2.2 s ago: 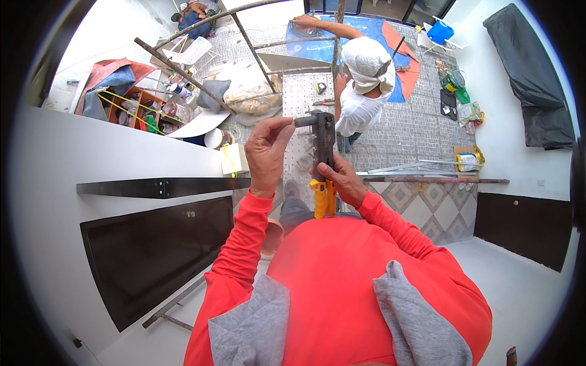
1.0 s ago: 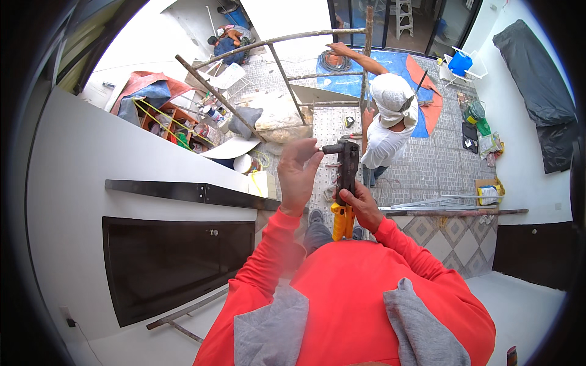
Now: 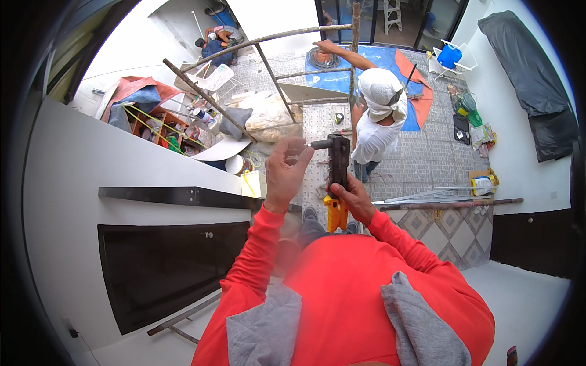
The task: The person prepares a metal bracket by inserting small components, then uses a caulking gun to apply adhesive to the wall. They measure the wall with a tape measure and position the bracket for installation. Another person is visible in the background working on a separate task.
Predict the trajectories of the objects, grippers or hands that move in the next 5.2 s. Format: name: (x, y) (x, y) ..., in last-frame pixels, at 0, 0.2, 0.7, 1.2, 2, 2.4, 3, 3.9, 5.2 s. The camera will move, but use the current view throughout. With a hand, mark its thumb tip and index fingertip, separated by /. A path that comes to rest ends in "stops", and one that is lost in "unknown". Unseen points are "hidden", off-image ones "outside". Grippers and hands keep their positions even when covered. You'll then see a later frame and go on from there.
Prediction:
black hand riveter with yellow handles: (338, 178) (338, 178) (338, 178) (340, 176) (345, 179) (347, 181) (356, 183) (351, 181) (339, 177)
small silver rivet: hidden hidden hidden hidden hidden (308, 178) (314, 167) (325, 148) (312, 137)
left hand: (310, 151)/(307, 146) (311, 149)/(308, 144) (311, 150)/(308, 146) (311, 151)/(308, 144) (315, 150)/(311, 150) (304, 188)/(300, 183) (303, 250)/(299, 247) (315, 148)/(314, 144) (347, 171)/(304, 131)
right hand: (334, 185)/(329, 180) (334, 185)/(330, 179) (334, 185)/(330, 179) (333, 186)/(330, 181) (339, 188)/(334, 183) (347, 186)/(341, 185) (355, 187)/(350, 187) (346, 185)/(344, 183) (333, 187)/(330, 170)

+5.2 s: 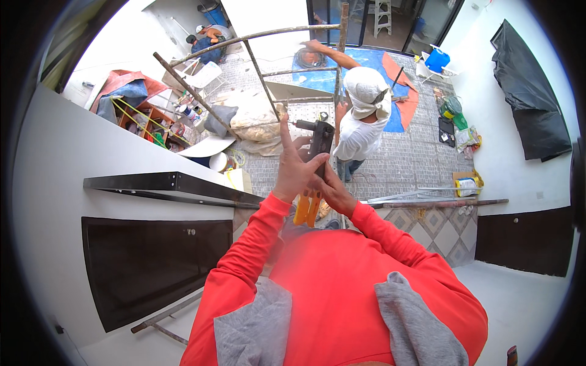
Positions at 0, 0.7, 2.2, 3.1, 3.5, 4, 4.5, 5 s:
black hand riveter with yellow handles: (318, 163) (308, 155) (317, 152) (258, 254) (244, 278) (208, 310) outside hidden
small silver rivet: (291, 123) (275, 122) hidden hidden hidden hidden hidden hidden
left hand: (325, 156)/(284, 117) (310, 152)/(269, 117) (313, 201)/(285, 171) outside unknown
right hand: (311, 173)/(309, 157) (317, 176)/(313, 161) (317, 168)/(308, 143) (285, 267)/(269, 257) (256, 285)/(241, 274) (208, 315)/(203, 308) outside unknown

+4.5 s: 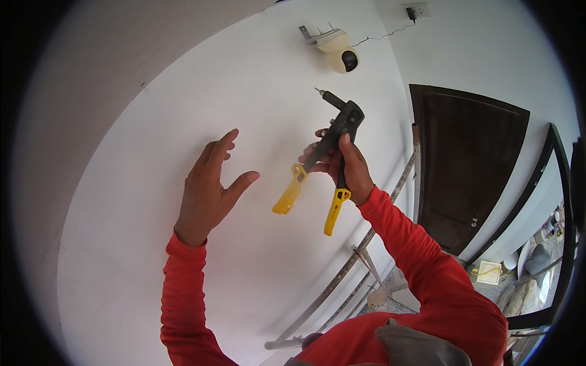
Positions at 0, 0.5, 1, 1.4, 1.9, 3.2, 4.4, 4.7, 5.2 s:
black hand riveter with yellow handles: (326, 151) (255, 56) (249, 48) (247, 43) (242, 43) (245, 47) (233, 44) (234, 44) (244, 47)
small silver rivet: (319, 91) (269, 14) (267, 12) hidden hidden hidden hidden hidden hidden
left hand: (254, 174)/(235, 135) (237, 90)/(225, 56) (237, 37)/(212, 28) (239, 72)/(206, 41) (225, 90)/(202, 45) (220, 51)/(196, 59) (205, 82)/(196, 54) (211, 69)/(199, 54) (218, 57)/(194, 65)
right hand: (350, 131)/(318, 135) (282, 38)/(251, 45) (275, 33)/(248, 39) (269, 30)/(240, 37) (275, 21)/(241, 30) (259, 68)/(239, 63) (253, 20)/(232, 35) (250, 19)/(229, 36) (251, 47)/(235, 55)

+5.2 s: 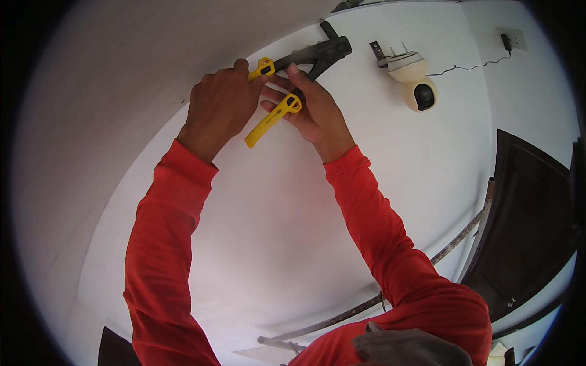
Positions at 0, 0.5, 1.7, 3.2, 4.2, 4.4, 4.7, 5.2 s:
black hand riveter with yellow handles: (295, 66) (294, 65) (389, 305) outside outside outside outside outside
left hand: (262, 77)/(239, 82) (266, 80)/(247, 85) (358, 329)/(363, 316) (390, 362)/(394, 360) unknown
right hand: (301, 68)/(286, 73) (317, 63)/(292, 59) (373, 311)/(384, 299) outside outside outside outside outside

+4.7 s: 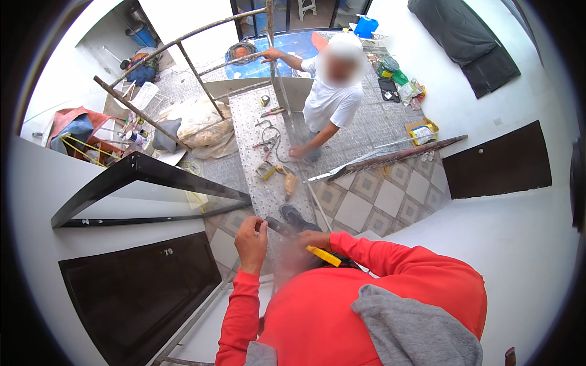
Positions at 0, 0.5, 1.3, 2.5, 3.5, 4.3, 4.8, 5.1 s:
black hand riveter with yellow handles: (299, 242) (297, 246) (315, 229) (261, 293) (277, 298) (265, 266) (259, 272) (268, 279)
left hand: (266, 224)/(261, 222) (261, 233)/(257, 230) (285, 296)/(279, 299) (276, 305)/(267, 299) (288, 312)/(281, 307) (279, 281)/(271, 276) (275, 292)/(262, 281) (282, 294)/(272, 285)
right hand: (292, 245)/(300, 248) (292, 252)/(301, 255) (306, 227)/(310, 233) (300, 214)/(293, 200) (321, 241)/(318, 236) (276, 274)/(262, 265) (272, 278)/(262, 271) (281, 280)/(269, 271)

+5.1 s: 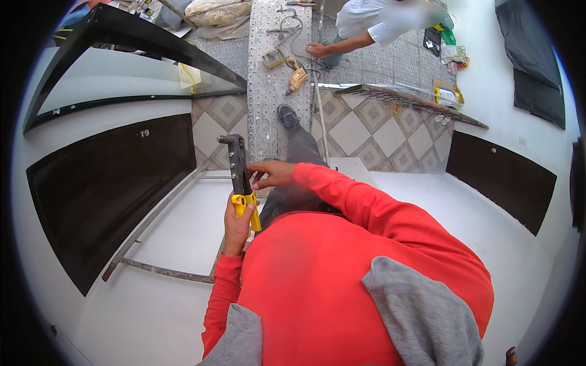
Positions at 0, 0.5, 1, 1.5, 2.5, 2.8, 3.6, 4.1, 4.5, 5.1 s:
black hand riveter with yellow handles: (241, 183) (256, 197) (259, 193) (259, 187) (266, 155) (262, 156) (255, 143) (281, 140) (299, 135) (294, 138)
left hand: (252, 206)/(243, 191) (263, 212)/(251, 202) (267, 208)/(257, 197) (267, 202)/(257, 191) (271, 179)/(257, 152) (270, 183)/(258, 156) (242, 220)/(235, 220) (244, 218)/(237, 216) (238, 229)/(239, 230) (249, 219)/(244, 218)
right hand: (256, 187)/(244, 172) (307, 128)/(313, 111) (306, 106)/(313, 92) (316, 147)/(316, 146) (270, 168)/(256, 147) (265, 153)/(255, 147) (252, 145)/(243, 134) (280, 133)/(271, 123) (300, 129)/(289, 119) (296, 131)/(286, 122)

